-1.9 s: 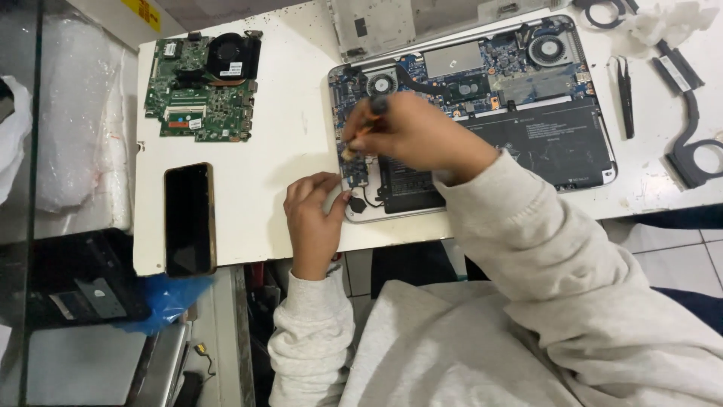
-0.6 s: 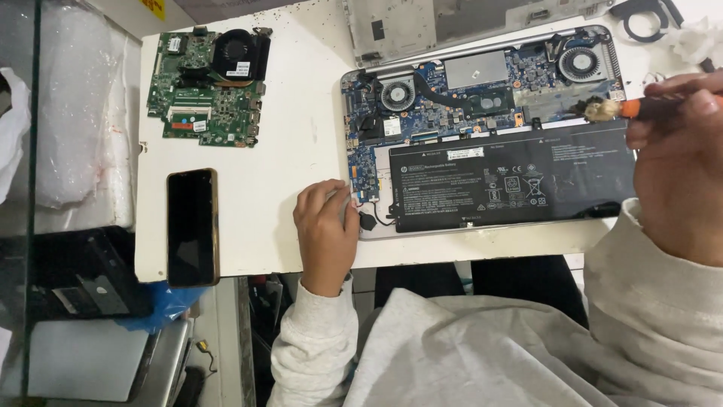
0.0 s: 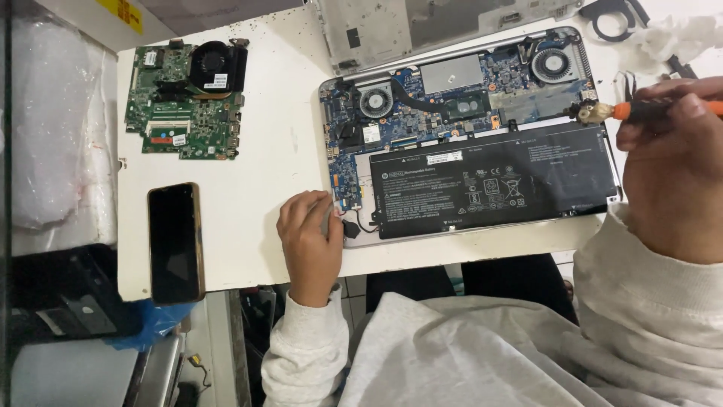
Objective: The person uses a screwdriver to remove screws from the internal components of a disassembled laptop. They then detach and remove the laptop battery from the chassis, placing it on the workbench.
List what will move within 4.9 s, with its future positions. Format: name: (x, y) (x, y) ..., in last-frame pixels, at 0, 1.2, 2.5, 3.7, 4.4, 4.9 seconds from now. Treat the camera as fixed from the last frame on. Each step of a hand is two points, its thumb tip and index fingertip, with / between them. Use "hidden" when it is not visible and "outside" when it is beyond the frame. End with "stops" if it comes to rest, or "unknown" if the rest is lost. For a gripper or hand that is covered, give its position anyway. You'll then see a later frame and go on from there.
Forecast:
orange and black screwdriver: (655, 111) (619, 146) (719, 183) (675, 145) (650, 146) (632, 144)
black laptop battery: (495, 181) (488, 177) (516, 187) (228, 178) (274, 162) (326, 132)
left hand: (332, 209)/(332, 197) (406, 236)/(375, 212) (486, 228)/(479, 198) (225, 220)/(220, 201) (260, 193)/(260, 178) (293, 136)/(303, 137)
right hand: (682, 104)/(677, 96) (625, 127)/(625, 128) (672, 140)/(717, 169) (684, 129)/(672, 137) (649, 131)/(646, 137) (621, 136)/(622, 139)

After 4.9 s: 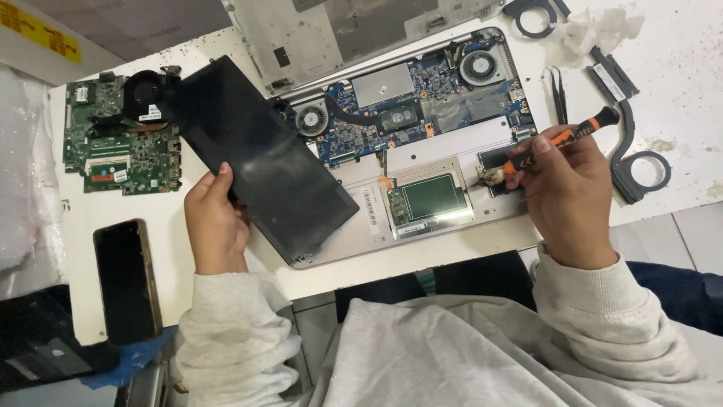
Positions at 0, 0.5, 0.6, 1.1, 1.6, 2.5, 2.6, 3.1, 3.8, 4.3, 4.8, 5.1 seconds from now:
orange and black screwdriver: (550, 146) (532, 147) (531, 144) (467, 137) (457, 137) (457, 136) (457, 137) (442, 130) (468, 137) (449, 139) (430, 137) (437, 134)
left hand: (227, 165)/(240, 164) (240, 172)/(229, 209) (244, 174)/(240, 209) (389, 248)/(388, 238) stops
right hand: (540, 139)/(541, 141) (512, 149)/(518, 142) (503, 153)/(509, 140) (440, 150)/(445, 142) (433, 152)/(438, 142) (434, 151)/(433, 146) (434, 151)/(435, 144) (426, 149)/(430, 138) (444, 144)/(450, 140) (422, 154)/(428, 145) (418, 157)/(414, 157) (421, 159)/(413, 149)

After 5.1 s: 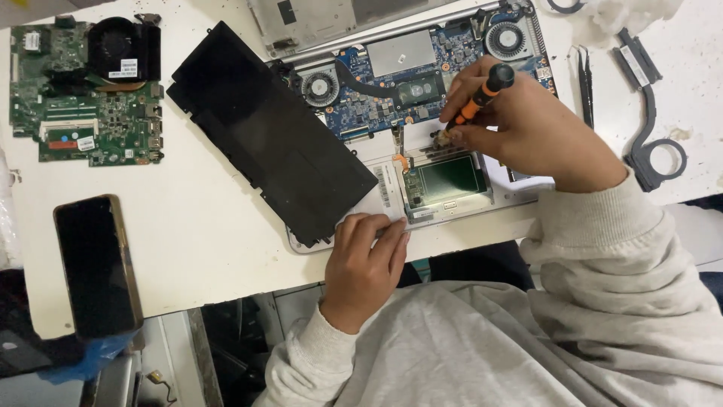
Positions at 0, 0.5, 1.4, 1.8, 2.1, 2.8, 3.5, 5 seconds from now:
orange and black screwdriver: (473, 106) (477, 114) (488, 118) (479, 112) (483, 112) (492, 107) (479, 112) (486, 113)
left hand: (405, 231)/(405, 222) (405, 231)/(404, 223) (405, 232)/(404, 225) (405, 232)/(405, 224) (406, 232)/(405, 225) (406, 232)/(406, 225) (406, 232)/(407, 225) (423, 204)/(424, 198)
right hand: (452, 134)/(444, 123) (457, 127)/(457, 99) (471, 128)/(480, 114) (457, 121)/(475, 106) (479, 131)/(476, 99) (460, 119)/(484, 87) (456, 126)/(470, 100) (476, 122)/(480, 103)

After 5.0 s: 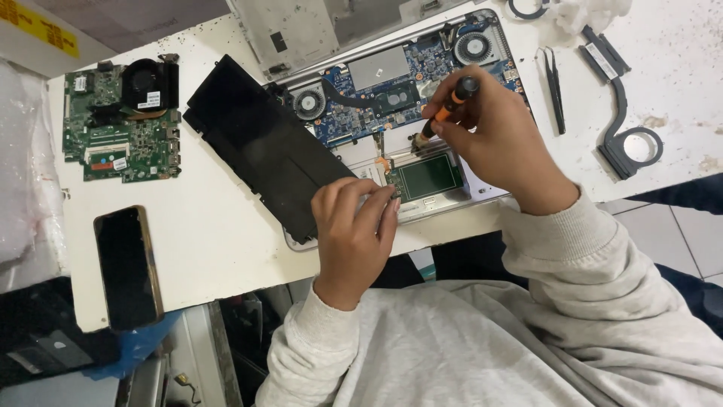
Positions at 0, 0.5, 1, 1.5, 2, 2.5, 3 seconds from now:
orange and black screwdriver: (444, 113) (445, 121) (441, 113) (453, 107) (493, 124) (494, 136) (489, 144)
thin metal bracket: (418, 150) (418, 150) (418, 150) (418, 150) (411, 165) stops
left hand: (393, 197)/(394, 191) (398, 187)/(397, 183) (394, 182)/(391, 171) (393, 182)/(390, 173) (407, 173)/(405, 162) (407, 173)/(410, 168) (394, 168)/(399, 164)
right hand: (437, 122)/(437, 105) (441, 128)/(443, 116) (423, 117)/(438, 105) (443, 105)/(462, 91) (494, 112)/(508, 105) (498, 127)/(509, 122) (499, 130)/(506, 127)

